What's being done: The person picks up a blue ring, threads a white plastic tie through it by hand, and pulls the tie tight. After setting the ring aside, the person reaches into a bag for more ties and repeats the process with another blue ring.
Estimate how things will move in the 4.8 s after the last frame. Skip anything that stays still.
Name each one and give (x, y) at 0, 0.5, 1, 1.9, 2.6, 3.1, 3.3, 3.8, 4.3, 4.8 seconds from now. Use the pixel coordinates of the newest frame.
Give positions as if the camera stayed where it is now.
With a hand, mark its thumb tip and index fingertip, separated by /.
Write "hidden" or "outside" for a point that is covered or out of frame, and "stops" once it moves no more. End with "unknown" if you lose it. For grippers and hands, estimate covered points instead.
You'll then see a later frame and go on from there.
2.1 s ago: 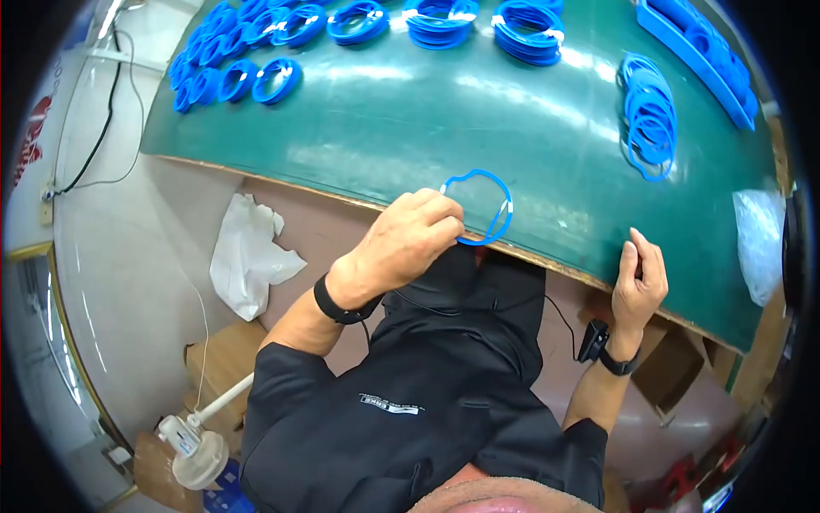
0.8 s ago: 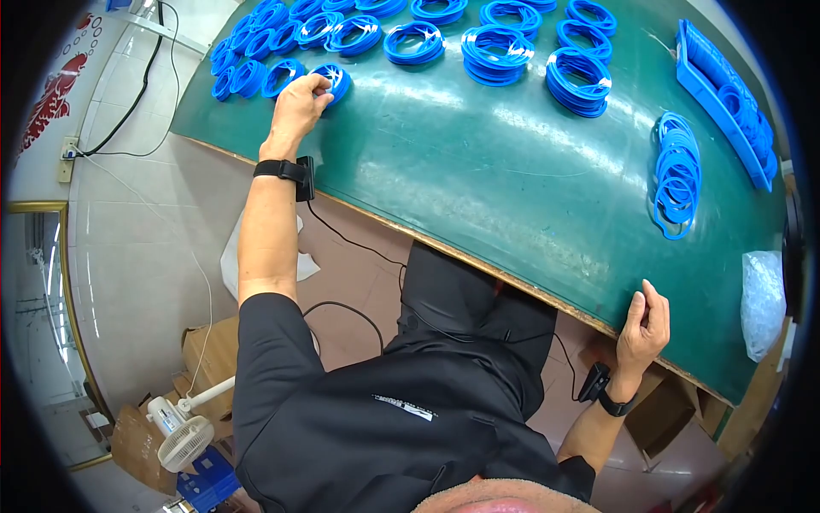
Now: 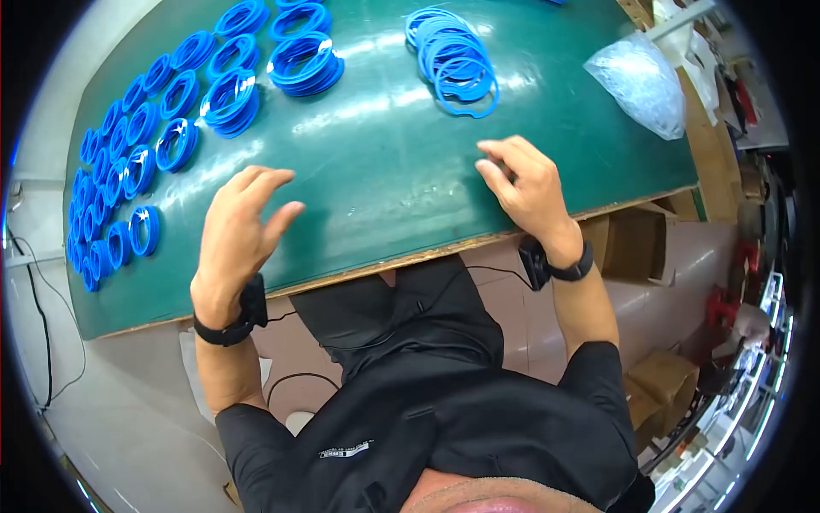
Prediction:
blue plastic ring: (466, 88) (469, 89) (477, 95) (363, 203) (343, 210) stops
left hand: (290, 207)/(285, 176) (436, 129)/(418, 91) (453, 106)/(425, 85) (354, 166)/(356, 167) (313, 206)/(312, 196) (309, 205)/(310, 196) (313, 208)/(311, 196) stops
right hand: (483, 165)/(482, 148) (473, 138)/(475, 112) (470, 155)/(474, 127) (422, 229)/(408, 198) (375, 269)/(358, 233) (373, 275)/(356, 243) (372, 275)/(354, 242) unknown

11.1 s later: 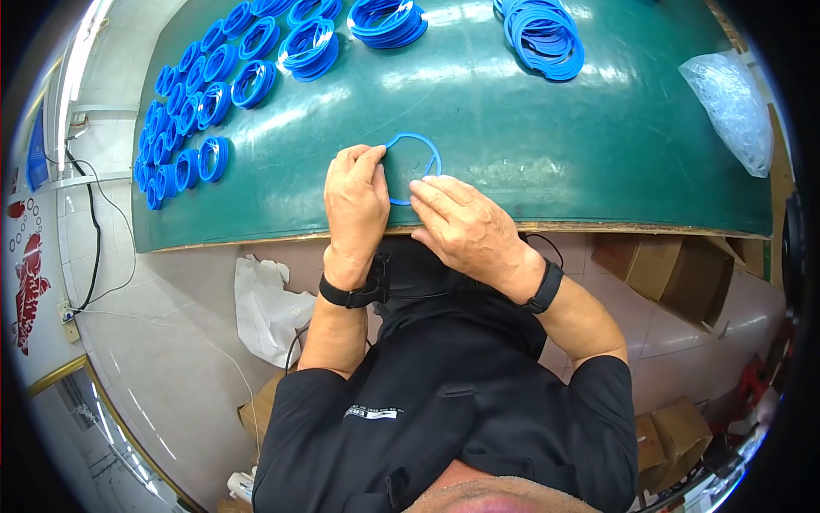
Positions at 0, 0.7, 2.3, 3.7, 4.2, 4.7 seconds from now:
blue plastic ring: (406, 169) (406, 169) (405, 169) (396, 181) (393, 183) (400, 179)
translucent white plastic strip: hidden hidden hidden hidden (400, 159) (421, 181)
left hand: (377, 167)/(382, 150) (376, 166)/(380, 152) (379, 151)/(376, 147) (387, 186)/(383, 180) (374, 195)/(379, 170) (379, 214)/(386, 173)

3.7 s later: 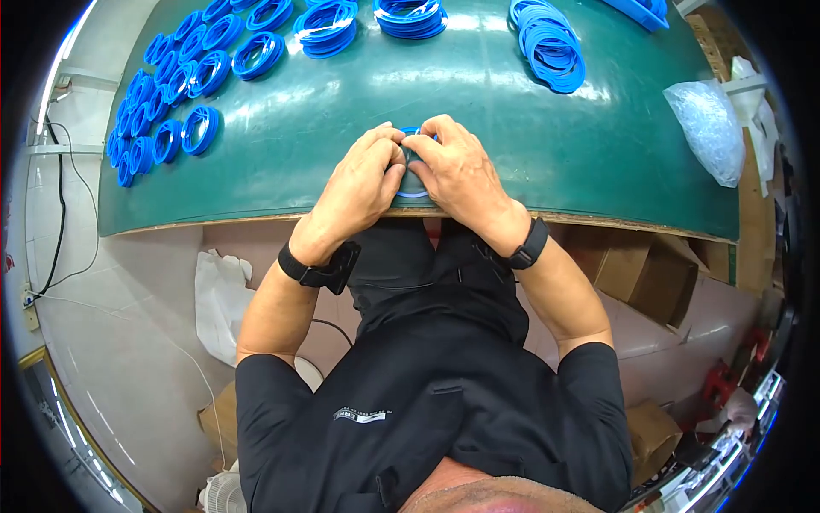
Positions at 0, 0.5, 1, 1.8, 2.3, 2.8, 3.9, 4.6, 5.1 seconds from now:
blue plastic ring: (410, 162) (399, 163) (405, 160) (414, 157) (428, 153) (436, 155) (441, 149) (419, 152) (350, 173)
translucent white plastic strip: hidden (416, 140) (436, 163) (469, 186) (515, 219) (699, 157) hidden hidden hidden
left hand: (399, 166)/(397, 159) (382, 174)/(392, 150) (384, 195)/(398, 154) (390, 193)/(383, 178) (390, 193)/(383, 178) (382, 193)/(378, 182) (391, 191)/(380, 183) (401, 216)/(397, 198) (365, 221)/(361, 210)
right hand: (415, 164)/(409, 144) (420, 159)/(420, 156) (445, 171)/(443, 165) (503, 209)/(505, 206) (557, 213)/(559, 215) (715, 162)/(713, 160) (718, 142)/(715, 133) (683, 168)/(679, 152) (596, 167)/(583, 147)

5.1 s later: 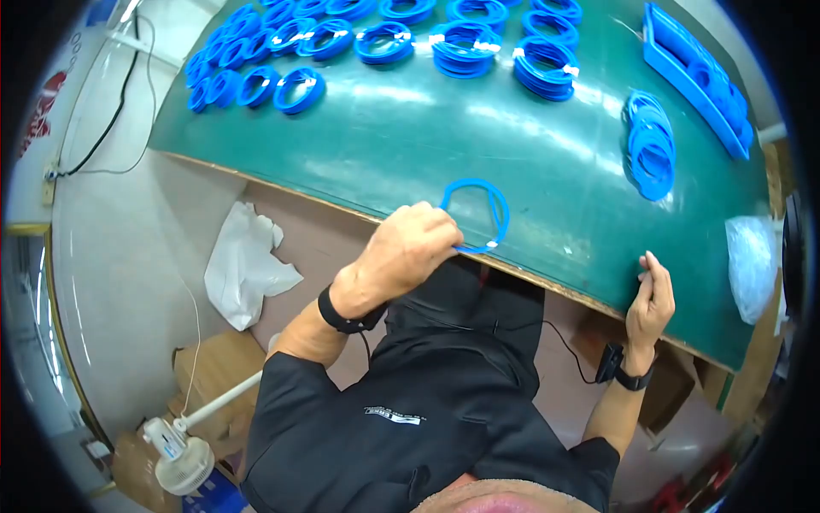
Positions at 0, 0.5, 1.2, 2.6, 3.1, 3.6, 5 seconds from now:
blue plastic ring: (473, 215) (295, 87) (299, 86) (308, 89) stops
blue plastic ring: (653, 171) (653, 171) (653, 171) (655, 165) (656, 163) (659, 166) (540, 219)
left hand: (446, 253)/(449, 242) (291, 110)/(284, 104) (299, 107)/(294, 99) (479, 228)/(480, 218) (479, 228)/(482, 218) unknown
right hand: (650, 275)/(647, 254) (647, 273)/(643, 253) (645, 270)/(641, 253) (625, 170)/(640, 171) (630, 170)/(642, 177) (637, 172)/(648, 180) (541, 262)/(554, 237)

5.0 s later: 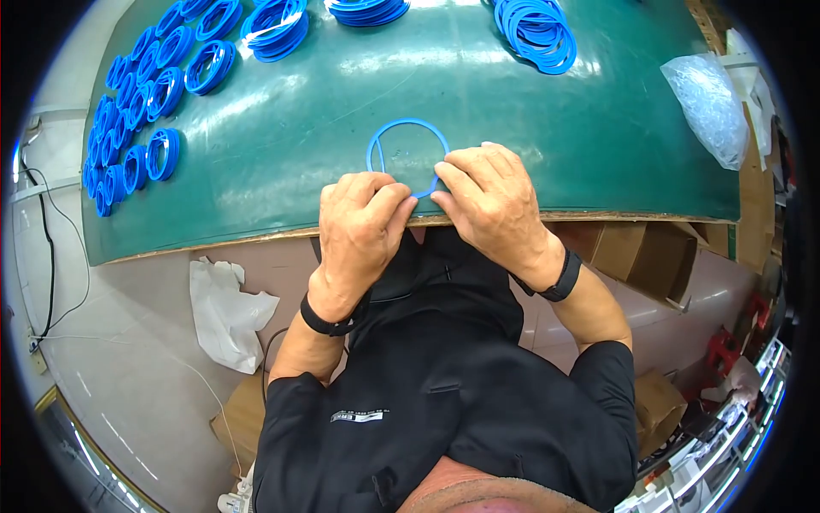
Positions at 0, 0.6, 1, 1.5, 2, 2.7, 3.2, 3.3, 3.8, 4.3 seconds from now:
blue plastic ring: (409, 158) (396, 157) (401, 153) (391, 147) (388, 145) (378, 151) (375, 152) (375, 155) (381, 158) (388, 157)
left hand: (407, 204)/(404, 195) (393, 213)/(388, 195) (400, 224)/(396, 201) (399, 219)/(394, 192) (407, 230)/(401, 197) (356, 177)/(352, 147) (362, 129)/(370, 113) (362, 133)/(371, 116) (356, 139)/(371, 124) (361, 137)/(373, 122)
right hand: (443, 199)/(439, 167) (426, 199)/(423, 161) (418, 202)/(417, 163) (423, 203)/(421, 170) (423, 187)/(419, 150) (409, 188)/(405, 158) (408, 176)/(407, 157) (405, 177)/(409, 158) (401, 192)/(407, 160) (401, 193)/(406, 161)

